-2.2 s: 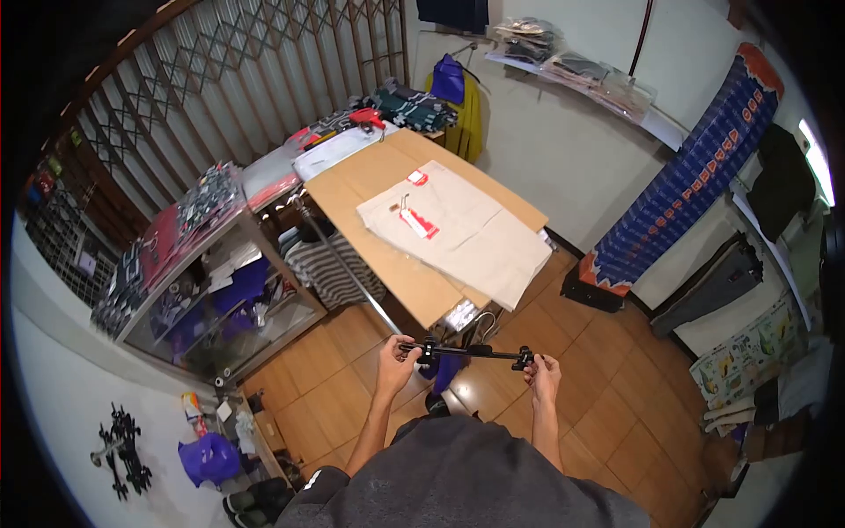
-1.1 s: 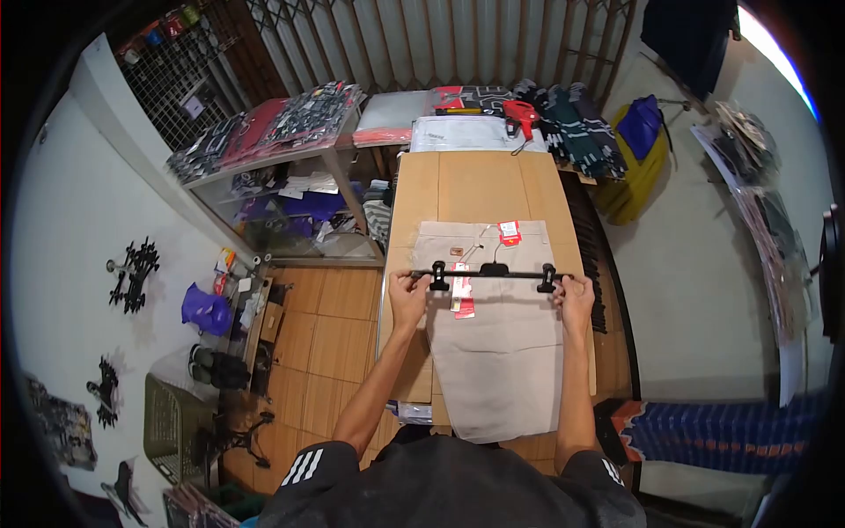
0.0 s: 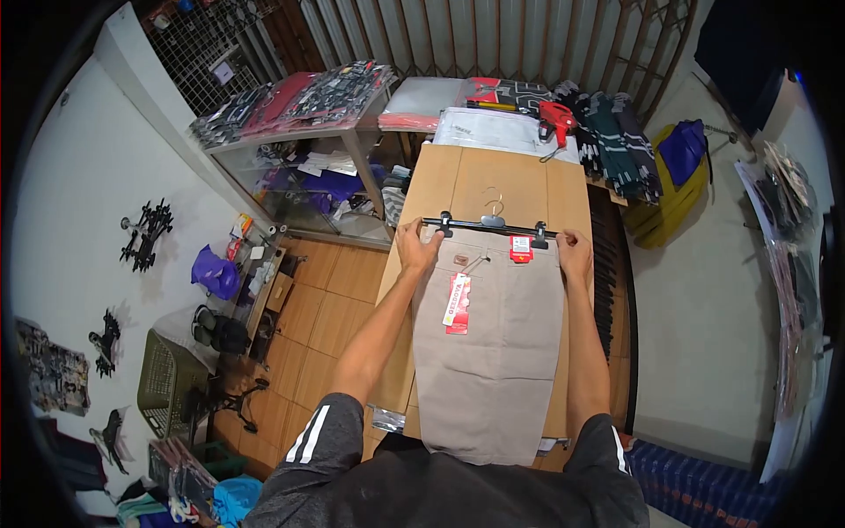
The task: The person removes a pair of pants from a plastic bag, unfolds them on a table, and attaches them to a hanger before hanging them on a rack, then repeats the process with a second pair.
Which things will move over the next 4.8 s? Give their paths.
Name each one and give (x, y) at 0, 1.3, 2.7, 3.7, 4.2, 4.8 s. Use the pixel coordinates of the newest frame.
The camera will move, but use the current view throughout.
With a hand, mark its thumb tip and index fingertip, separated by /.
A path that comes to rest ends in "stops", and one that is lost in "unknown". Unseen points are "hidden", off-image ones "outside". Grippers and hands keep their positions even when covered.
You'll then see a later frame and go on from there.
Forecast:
black clip hanger: (492, 227) (501, 220) (499, 226) (501, 223) (501, 219) (510, 229)
light beige pants with red tags: (486, 343) (478, 333) (490, 342) (507, 343) (508, 341) (499, 345)
left hand: (441, 236)/(419, 220) (437, 223)/(435, 224) (433, 235)/(420, 217) (563, 194)/(541, 214) (556, 184)/(541, 202) (561, 216)/(551, 217)
right hand: (561, 236)/(568, 230) (452, 195)/(454, 197) (549, 254)/(563, 249) (559, 249)/(558, 255) (560, 252)/(559, 257) (562, 250)/(567, 251)

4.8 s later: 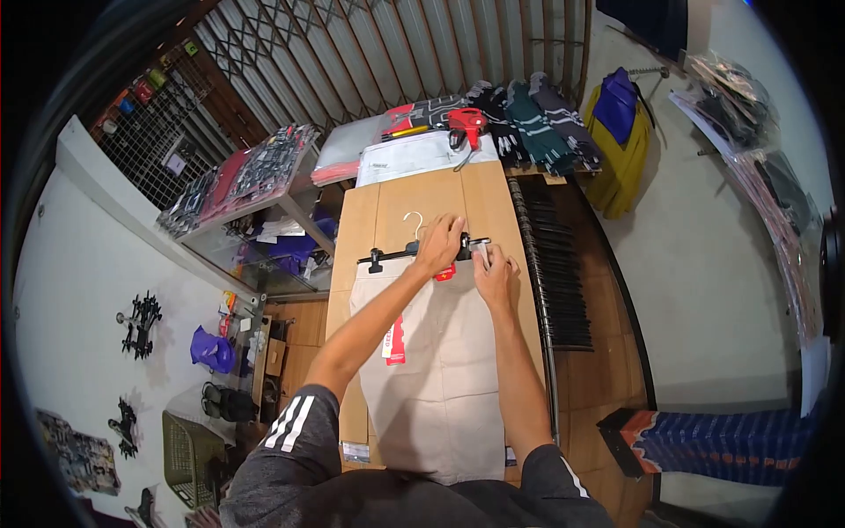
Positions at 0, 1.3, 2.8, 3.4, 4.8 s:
black clip hanger: (415, 249) (384, 449) hidden hidden hidden
light beige pants with red tags: (433, 363) (404, 464) hidden hidden hidden
left hand: (460, 221)/(457, 224) (290, 439)/(300, 426) unknown
right hand: (476, 253)/(484, 252) (481, 510)/(501, 495) unknown

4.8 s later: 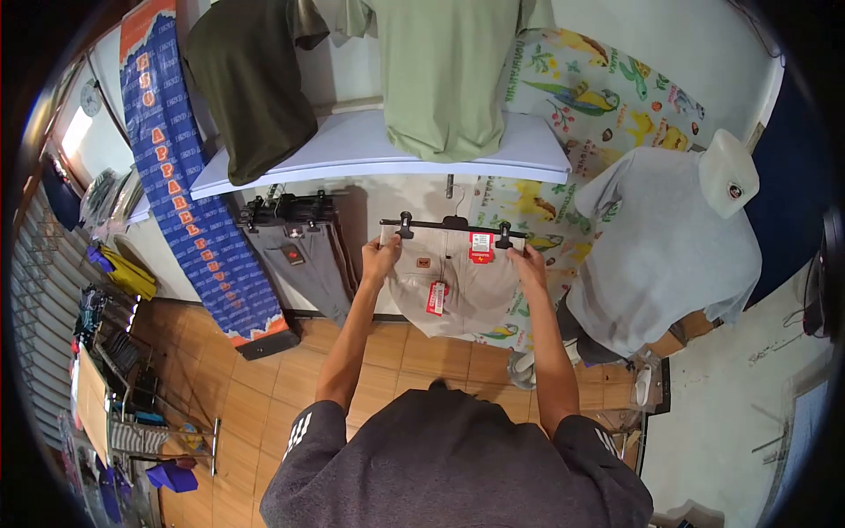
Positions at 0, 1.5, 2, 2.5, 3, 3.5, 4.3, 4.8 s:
black clip hanger: (454, 226) (445, 193) (445, 193) (445, 193) (445, 193) (445, 193) hidden hidden
light beige pants with red tags: (453, 280) (444, 237) (444, 237) (444, 237) (444, 237) (444, 237) (444, 237) hidden
left hand: (398, 234)/(400, 241) (384, 354)/(385, 360) (374, 486)/(377, 492) (351, 436)/(354, 434) (286, 509)/(292, 510) (229, 460)/(234, 460) (197, 443)/(202, 444) (135, 341)/(138, 342)
right hand: (510, 249)/(511, 244) (514, 345)/(516, 347) (517, 453)/(517, 456) (463, 426)/(462, 429) (346, 433)/(351, 433) (299, 405)/(306, 406) (195, 348)/(198, 349) (157, 301)/(159, 300)

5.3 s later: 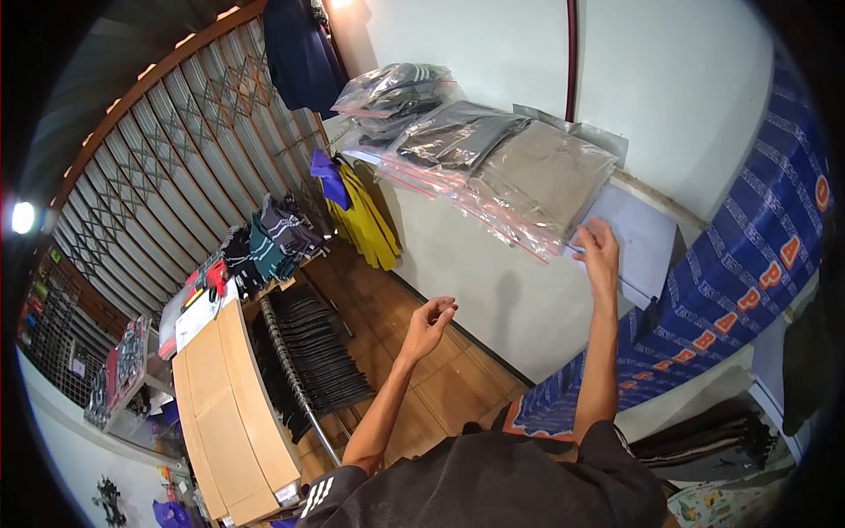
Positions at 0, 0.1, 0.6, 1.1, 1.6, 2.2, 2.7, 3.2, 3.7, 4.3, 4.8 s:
folded khaki pants: (544, 177) (544, 178) (549, 190) (559, 235) (514, 255) (327, 431) (273, 524) (236, 493) (215, 453) (205, 444) (201, 449)
clear plastic bag: (543, 180) (542, 180) (547, 194) (557, 244) (515, 265) (336, 430) (282, 520) (247, 491) (226, 452) (220, 441) (218, 443)
left hand: (452, 311)/(452, 301) (454, 295)/(455, 286) (466, 250)/(470, 248) (498, 239)/(493, 235) (455, 283)/(452, 268) (295, 472)/(289, 460) outside (228, 524)/(224, 520) (210, 482)/(206, 481) (204, 475)/(193, 467) (206, 481)/(189, 471)
right hand: (581, 231)/(585, 224) (577, 213)/(586, 208) (594, 213)/(600, 208) (612, 270)/(614, 250) (559, 296)/(563, 265) (366, 441)/(352, 408) (292, 519)/(277, 496) (262, 491)/(255, 467) (233, 457)/(234, 436) (241, 457)/(247, 440) (252, 476)/(259, 468)

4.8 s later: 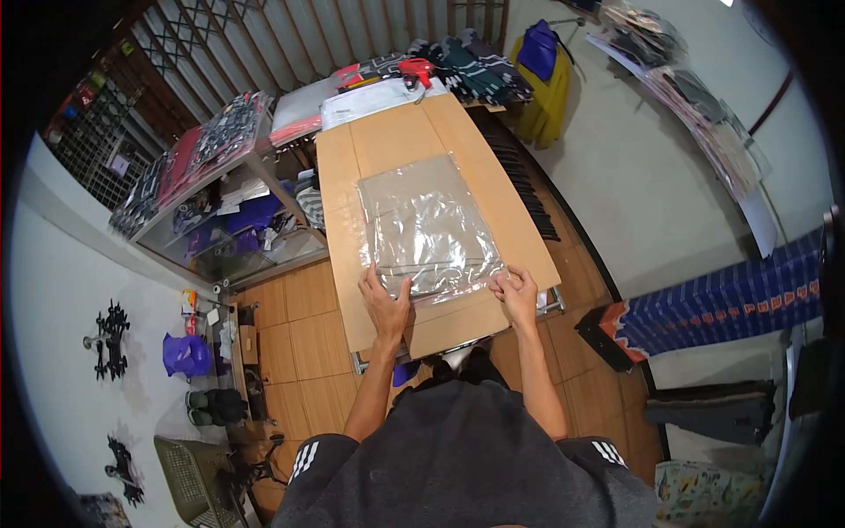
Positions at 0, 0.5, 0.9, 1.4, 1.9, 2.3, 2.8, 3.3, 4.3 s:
left hand: (405, 280)/(373, 262) (485, 284)/(482, 266) (488, 277)/(486, 264) (491, 285)/(489, 273) (486, 277)/(487, 271) (487, 279)/(488, 272) (491, 277)/(489, 273) (483, 269)/(480, 266) (439, 294)/(438, 285)
right hand: (500, 276)/(507, 267) (498, 273)/(511, 269) (495, 277)/(512, 268) (498, 278)/(508, 270) (498, 278)/(510, 270) (498, 274)/(497, 279) (499, 274)/(497, 281) (497, 276)/(498, 281) (480, 289)/(483, 291)

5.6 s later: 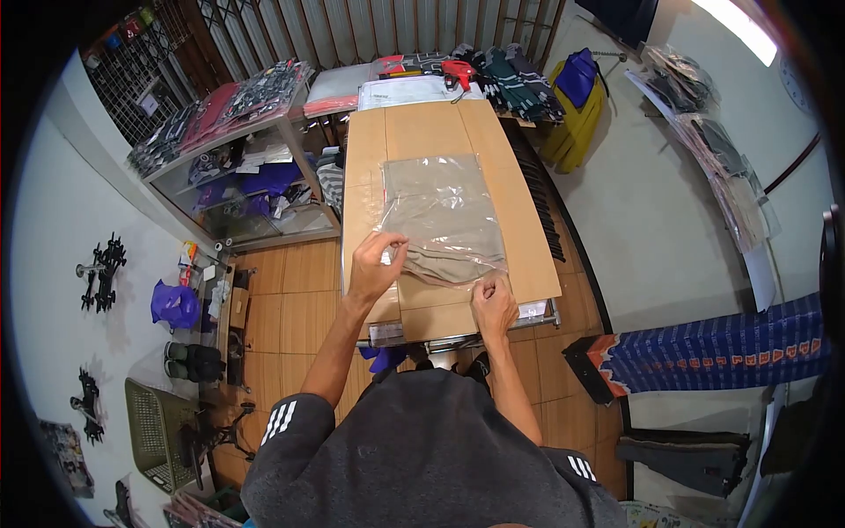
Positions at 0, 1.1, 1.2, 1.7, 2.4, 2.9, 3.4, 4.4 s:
folded khaki pants: (442, 220) (444, 218) (444, 219) (444, 245) (444, 274) (444, 273) (448, 247) (397, 290)
clear plastic bag: (441, 222) (444, 221) (444, 223) (442, 228) (442, 233) (438, 225) (443, 147) (184, 315)
left hand: (403, 246)/(402, 240) (415, 189)/(390, 164) (415, 188)/(390, 167) (411, 186)/(390, 168) (401, 183)/(385, 166) (388, 156)/(387, 159) (396, 66)/(396, 69) (119, 320)/(128, 313)
right hand: (483, 283)/(487, 290) (440, 283)/(442, 274) (440, 287)/(443, 280) (438, 323)/(443, 318) (435, 344)/(441, 334) (436, 327)/(452, 299) (438, 303)/(456, 272) (328, 275)/(333, 249)

